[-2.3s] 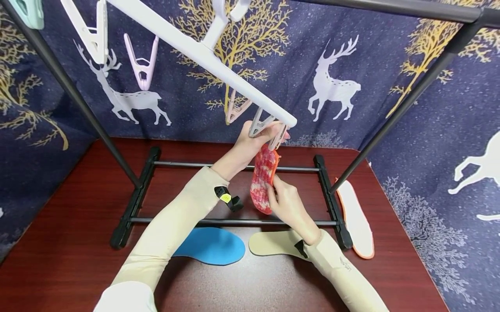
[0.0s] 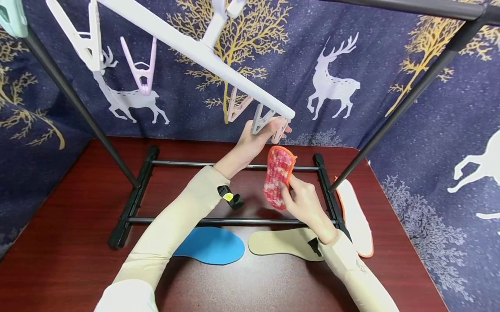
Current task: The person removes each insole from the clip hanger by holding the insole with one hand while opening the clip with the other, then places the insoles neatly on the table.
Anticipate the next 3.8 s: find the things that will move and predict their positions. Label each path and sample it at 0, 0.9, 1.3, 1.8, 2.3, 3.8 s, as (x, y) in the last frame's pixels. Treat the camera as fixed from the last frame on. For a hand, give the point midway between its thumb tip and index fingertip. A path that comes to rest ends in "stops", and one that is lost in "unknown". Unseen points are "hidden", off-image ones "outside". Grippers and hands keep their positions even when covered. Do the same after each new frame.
red patterned insole: (278, 178) (292, 179) (294, 179) (298, 181) (301, 182) (312, 184)
right hand: (280, 182) (293, 183) (295, 182) (299, 187) (302, 188) (313, 190)

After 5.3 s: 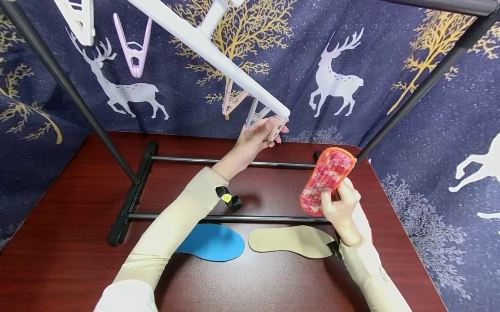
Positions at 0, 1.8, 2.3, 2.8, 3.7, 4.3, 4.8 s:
red patterned insole: (326, 180) hidden hidden (371, 184) (394, 182) (396, 178) (394, 182)
white clip hanger with pastel clips: (199, 43) (277, 61) (272, 66) (272, 67) (268, 65) (267, 64) (263, 60)
left hand: (279, 119) (251, 70) (241, 71) (238, 70) (234, 70) stops

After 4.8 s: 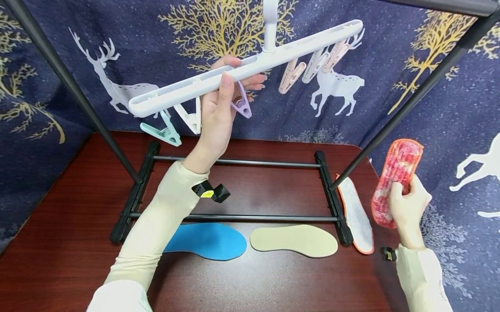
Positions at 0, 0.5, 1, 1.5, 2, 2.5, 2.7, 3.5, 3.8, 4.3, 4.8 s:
red patterned insole: (395, 181) (389, 196) (387, 206) (384, 211) (381, 211) (360, 185) (360, 185) (360, 185) (360, 185) (360, 185) hidden
white clip hanger with pastel clips: (266, 60) (268, 62) (267, 59) (268, 59) (263, 59) (257, 62) (258, 63) (256, 64) (260, 63) (256, 60) (255, 61)
left hand: (235, 70) (235, 70) (235, 71) (236, 72) (230, 67) (213, 52) (212, 51) (204, 58) unknown
right hand: (402, 182) (394, 188) (390, 193) (388, 198) (388, 201) (394, 172) (386, 165) (373, 94) (375, 89) (377, 84) (369, 87)

